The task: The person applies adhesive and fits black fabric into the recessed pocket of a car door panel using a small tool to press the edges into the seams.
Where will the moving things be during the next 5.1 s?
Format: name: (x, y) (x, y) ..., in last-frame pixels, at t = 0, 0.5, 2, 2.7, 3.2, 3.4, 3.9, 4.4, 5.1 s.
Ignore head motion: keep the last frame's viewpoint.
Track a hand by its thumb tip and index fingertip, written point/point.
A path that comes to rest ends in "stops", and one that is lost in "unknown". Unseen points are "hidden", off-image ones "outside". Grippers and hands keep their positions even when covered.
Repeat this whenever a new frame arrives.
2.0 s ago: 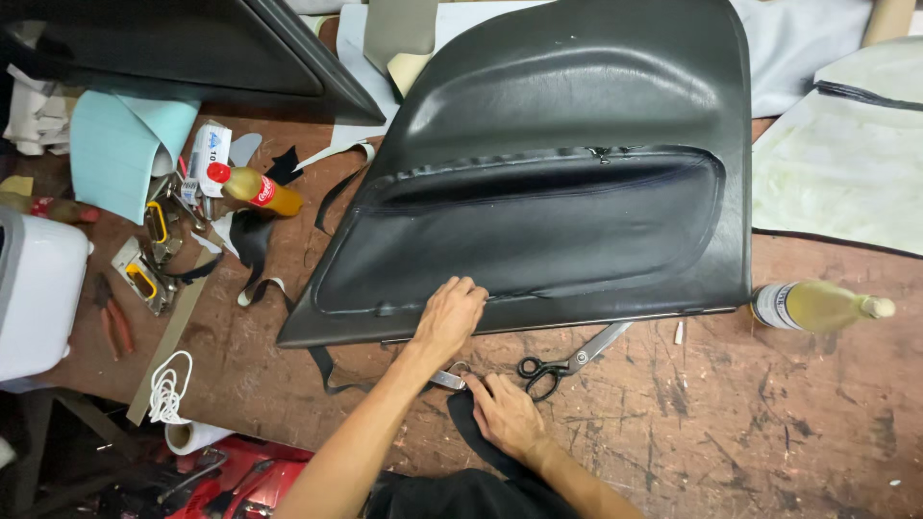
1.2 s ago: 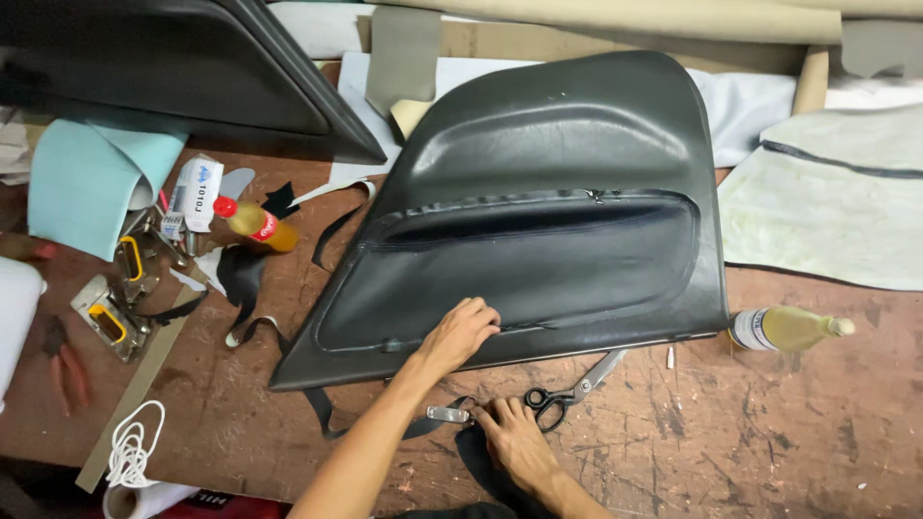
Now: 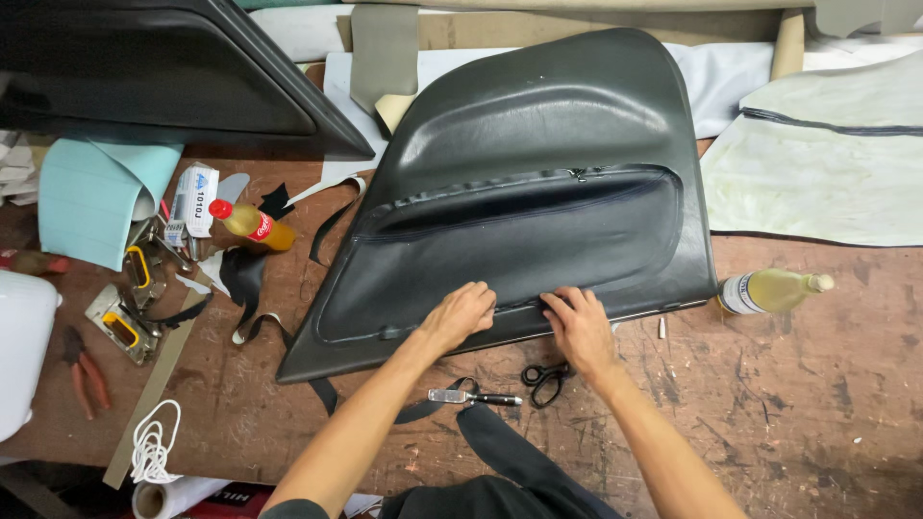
left hand: (489, 316)/(485, 309) (488, 313)/(482, 306) (502, 311)/(499, 297) (516, 291)/(513, 287) (529, 295)/(520, 282) (524, 291)/(521, 285) (520, 287)/(518, 282) (524, 301)/(522, 288) (515, 295)/(521, 285)
right hand: (548, 313)/(546, 294) (547, 289)/(549, 287) (541, 281)/(545, 282) (535, 297)/(535, 277) (533, 279)/(536, 275) stops

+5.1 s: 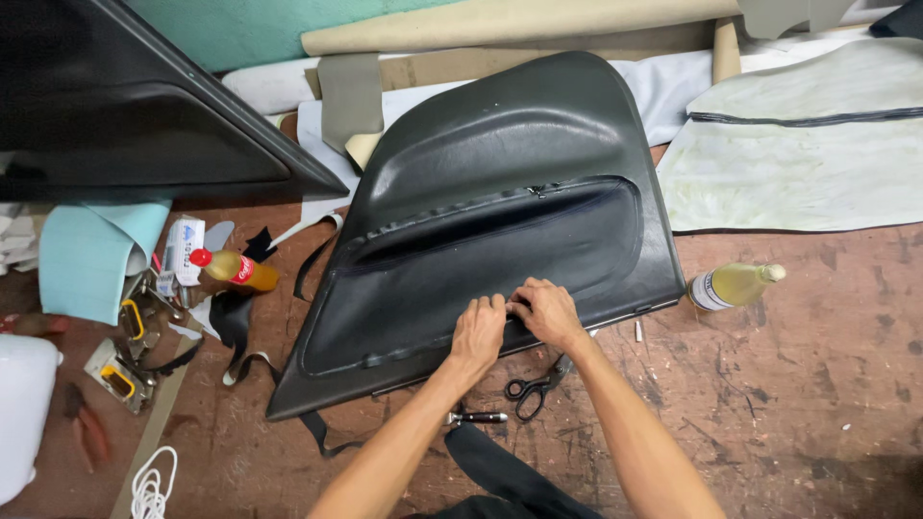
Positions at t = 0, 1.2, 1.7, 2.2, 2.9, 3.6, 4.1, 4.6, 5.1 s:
black-handled scissors: (542, 383) (542, 383) (542, 383) (542, 383) (542, 383) (542, 383) (542, 399) (565, 426) (588, 469)
left hand: (490, 320)/(495, 311) (478, 320)/(488, 310) (491, 329)/(476, 311) (475, 325)/(477, 323) (483, 338)/(494, 323) (488, 354)/(490, 327) (498, 347)/(496, 339) (490, 343)/(489, 340) (490, 354)/(490, 342)
right hand: (507, 305)/(513, 302) (506, 307)/(512, 305) (507, 304)/(511, 303) (507, 306)/(512, 305) (516, 330)/(508, 322) (527, 346)/(529, 328) (549, 385)/(578, 372) (566, 412)/(606, 385) (582, 453)/(578, 413)

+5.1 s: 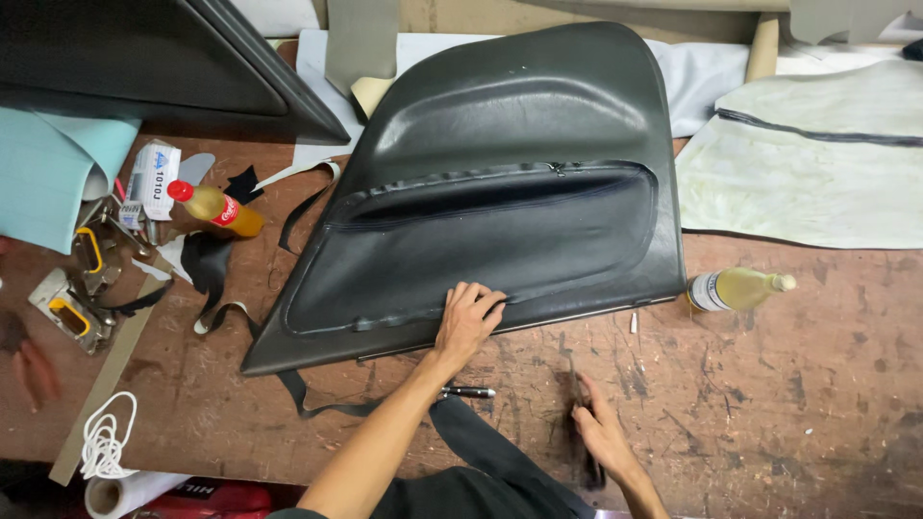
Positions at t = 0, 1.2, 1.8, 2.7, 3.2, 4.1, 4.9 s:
black-handled scissors: (584, 425) (563, 408) (578, 407) stops
left hand: (501, 309)/(502, 297) (488, 309)/(487, 305) (502, 288)/(500, 287) (497, 282)/(496, 282) stops
right hand: (577, 410)/(575, 372) (542, 380)/(550, 388) (550, 377)/(559, 388) stops

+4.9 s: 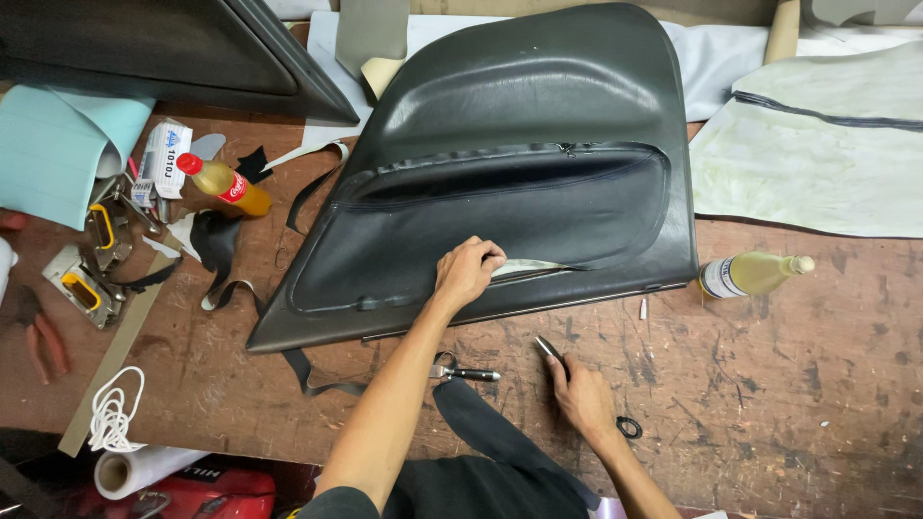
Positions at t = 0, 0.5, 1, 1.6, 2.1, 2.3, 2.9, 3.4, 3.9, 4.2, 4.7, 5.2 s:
black-handled scissors: (583, 388) (583, 388) (590, 369) (574, 336) (568, 370) (576, 368) (588, 362) stops
left hand: (501, 258)/(501, 261) (501, 259)/(502, 260) (513, 282)/(511, 274) (509, 298)/(508, 281) (510, 285)/(505, 276) (506, 281)/(507, 274) (517, 286)/(516, 273) (520, 284)/(521, 273) (520, 291)/(523, 276) (516, 292)/(520, 273) stops
right hand: (553, 359)/(562, 372) (552, 358)/(562, 370) (564, 343)/(562, 352) (535, 312)/(541, 305) (531, 346)/(535, 345) (537, 342)/(544, 339) (553, 335)/(559, 333) (556, 338)/(567, 341) (557, 340)/(565, 340) (556, 337)/(566, 340) (554, 336)/(563, 338) (551, 338)/(558, 338)

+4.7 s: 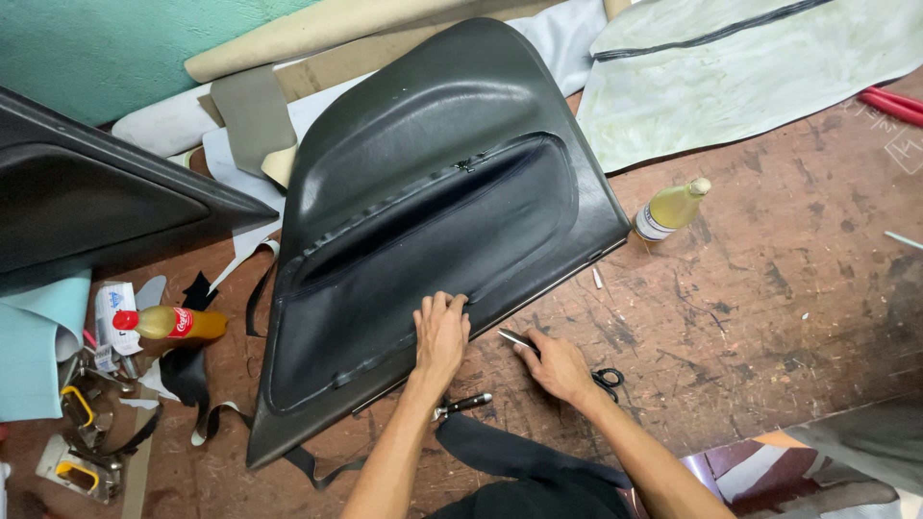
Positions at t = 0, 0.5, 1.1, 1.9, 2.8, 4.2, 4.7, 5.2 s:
right hand: (518, 345)/(528, 344) (515, 347)/(524, 346) (515, 345)/(525, 349) (514, 345)/(524, 348) (514, 344)/(522, 345) (513, 340)/(525, 342) (514, 340)/(524, 338) (513, 338)/(513, 326)

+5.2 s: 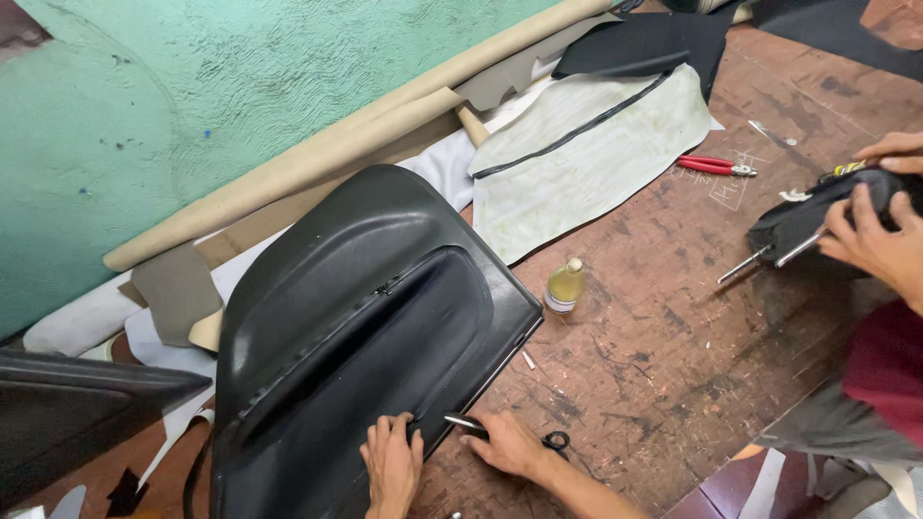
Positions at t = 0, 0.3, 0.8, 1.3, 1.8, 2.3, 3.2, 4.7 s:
left hand: (418, 432)/(409, 414) (418, 431)/(409, 423) (418, 434)/(410, 427) (414, 432)/(405, 426) (415, 434)/(404, 429) (452, 409)/(471, 410) outside/(528, 505) (399, 426)/(397, 413)
right hand: (467, 439)/(466, 427) (480, 456)/(463, 433) (479, 466)/(463, 440) (473, 464)/(459, 441) (472, 469)/(455, 443) (468, 466)/(454, 438) (480, 448)/(467, 421) (472, 451)/(458, 423)

